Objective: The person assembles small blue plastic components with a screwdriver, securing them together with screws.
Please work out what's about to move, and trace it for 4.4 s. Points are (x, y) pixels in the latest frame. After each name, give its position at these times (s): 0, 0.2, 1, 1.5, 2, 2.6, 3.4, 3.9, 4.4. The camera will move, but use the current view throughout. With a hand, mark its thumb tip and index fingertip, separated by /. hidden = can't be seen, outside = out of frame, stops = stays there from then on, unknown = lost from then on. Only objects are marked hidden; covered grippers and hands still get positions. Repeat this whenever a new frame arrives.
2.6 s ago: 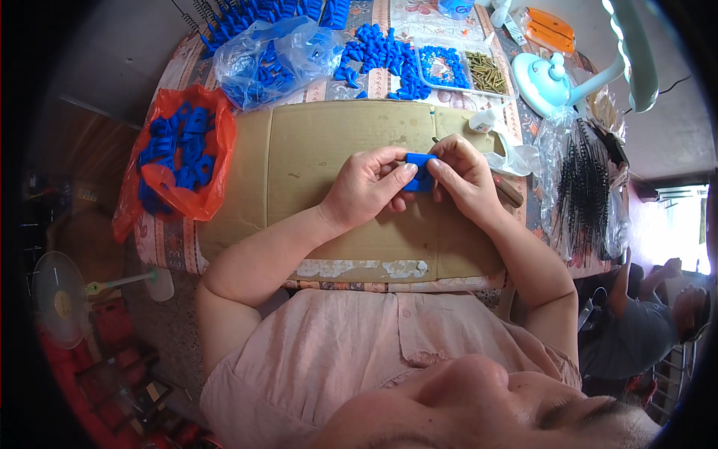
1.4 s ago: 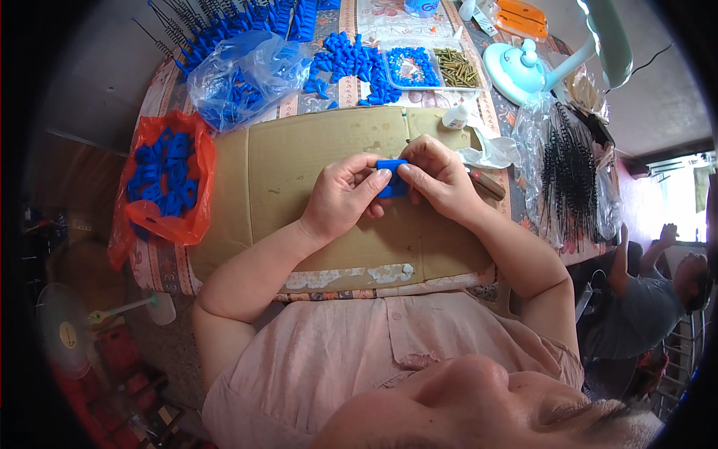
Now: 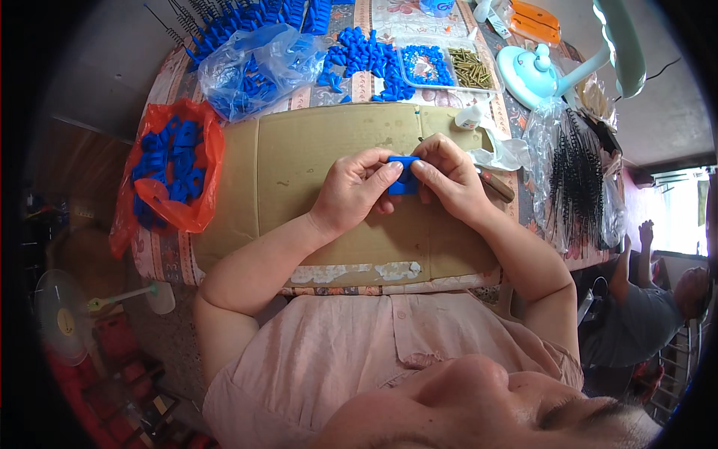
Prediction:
left hand: (396, 166)/(404, 164) (392, 162)/(402, 164) (399, 165)/(403, 157) (399, 170)/(402, 163) (395, 161)/(402, 165) (390, 153)/(399, 164) (393, 158)/(398, 164) (399, 166)/(404, 168) (385, 157)/(401, 170)
right hand: (416, 163)/(415, 164) (422, 154)/(413, 155) (412, 166)/(411, 149) (414, 166)/(413, 153) (413, 168)/(413, 155) (410, 173)/(410, 152) (410, 174)/(411, 158) stops

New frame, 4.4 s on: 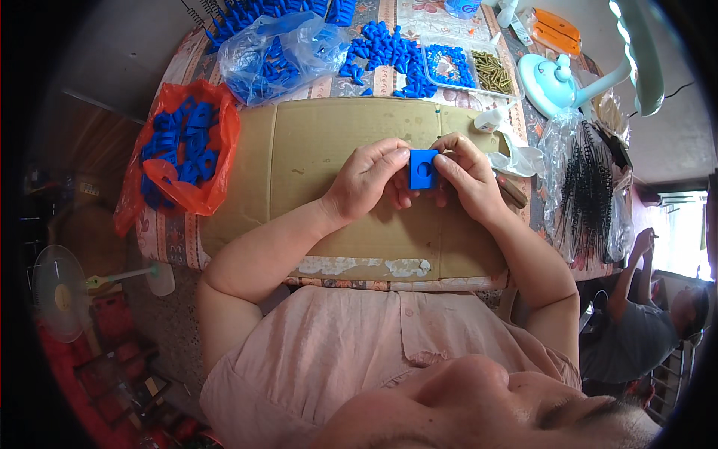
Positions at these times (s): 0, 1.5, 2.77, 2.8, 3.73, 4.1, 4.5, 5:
left hand: (404, 153)/(418, 167) (407, 173)/(418, 160) (412, 169)/(417, 162) (413, 169)/(418, 162) (413, 165)/(415, 158) stops
right hand: (435, 158)/(432, 156) (431, 181)/(434, 168) (429, 180)/(431, 167) (429, 179)/(431, 166) (433, 167)/(434, 161) stops

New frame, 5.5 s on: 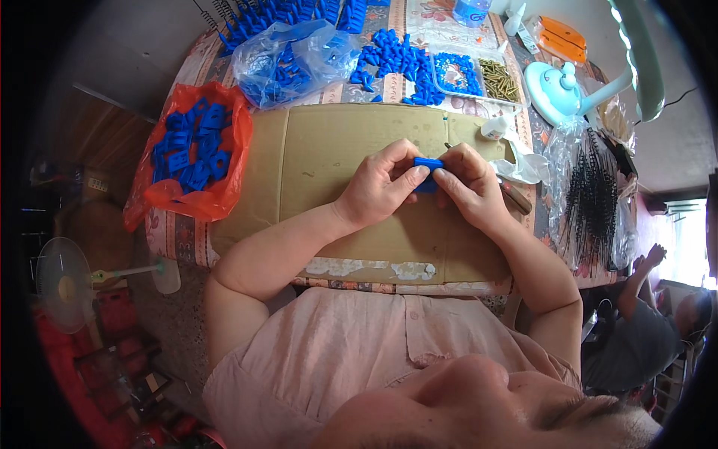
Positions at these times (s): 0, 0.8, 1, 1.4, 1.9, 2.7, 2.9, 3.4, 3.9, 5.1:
blue square plastic base: (427, 173) (428, 173) (426, 168) (421, 160) (424, 160) (425, 161) (417, 149) (418, 145) (418, 147) (421, 158)
left hand: (424, 170)/(425, 170) (424, 174)/(423, 172) (421, 168)/(423, 160) (422, 168)/(427, 145) (416, 173)/(422, 146) (416, 170)/(417, 133) (406, 150)/(410, 128) (401, 140)/(412, 127) (404, 141)/(415, 128) (402, 147)/(424, 133)
right hand: (436, 173)/(440, 169) (436, 174)/(440, 172) (435, 172)/(439, 165) (439, 173)/(447, 161) (441, 180)/(450, 167) (432, 184)/(442, 154) (432, 187)/(444, 159) (555, 128)/(552, 124) (494, 64)/(502, 62) (454, 173)/(454, 162)

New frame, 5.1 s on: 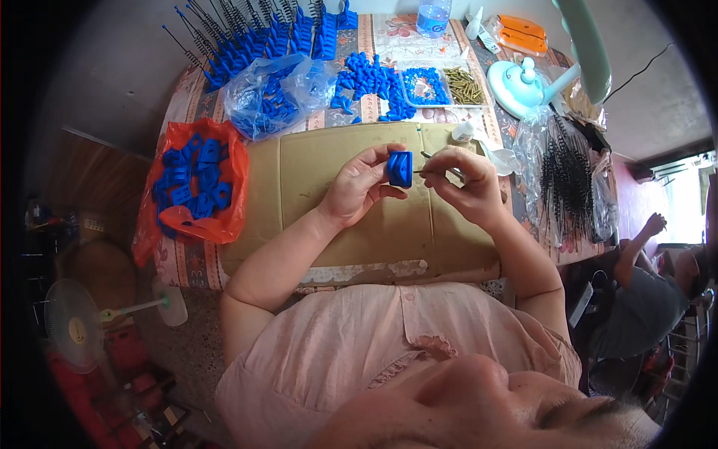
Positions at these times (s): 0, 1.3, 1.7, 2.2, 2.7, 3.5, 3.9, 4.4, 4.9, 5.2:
blue square plastic base: (401, 168) (408, 177) (405, 181) (399, 186) (399, 188) (393, 186) (393, 185) (393, 191) (391, 195) (388, 196)
brass screw: (420, 172) (425, 175) (419, 181) (414, 186) (413, 189) (407, 188) (407, 189) (407, 189) (406, 188) hidden
small blue plastic lever piece: hidden hidden hidden hidden (266, 98) (382, 175) hidden hidden hidden hidden
left hand: (383, 162)/(400, 146) (397, 173)/(408, 160) (353, 182)/(352, 174) (270, 94)/(272, 88) (261, 105)/(267, 91) (379, 179)/(385, 175) (388, 179)/(384, 174) (397, 181)/(385, 176) (402, 181)/(388, 177) (401, 179)/(391, 178)
right hand: (431, 178)/(429, 169) (425, 187)/(428, 181) (422, 188)/(426, 184) (416, 191)/(421, 189) (415, 194)/(422, 190) (415, 194)/(419, 188) (415, 194)/(419, 188) (415, 195)/(419, 189) (414, 198)/(417, 189) (411, 199)/(415, 190)

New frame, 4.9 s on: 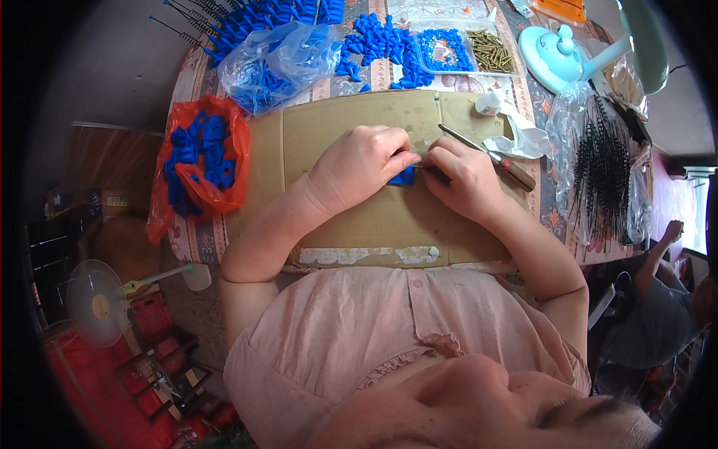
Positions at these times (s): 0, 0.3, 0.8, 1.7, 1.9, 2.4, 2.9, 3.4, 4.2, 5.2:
left hand: (414, 159)/(399, 154) (413, 157)/(403, 155) (410, 172)/(404, 161) (400, 171)/(400, 164) (401, 173)/(401, 166) (402, 177)/(408, 163) (401, 170)/(400, 162) (403, 167)/(404, 157) (402, 176)/(411, 150) (400, 165)/(409, 148)

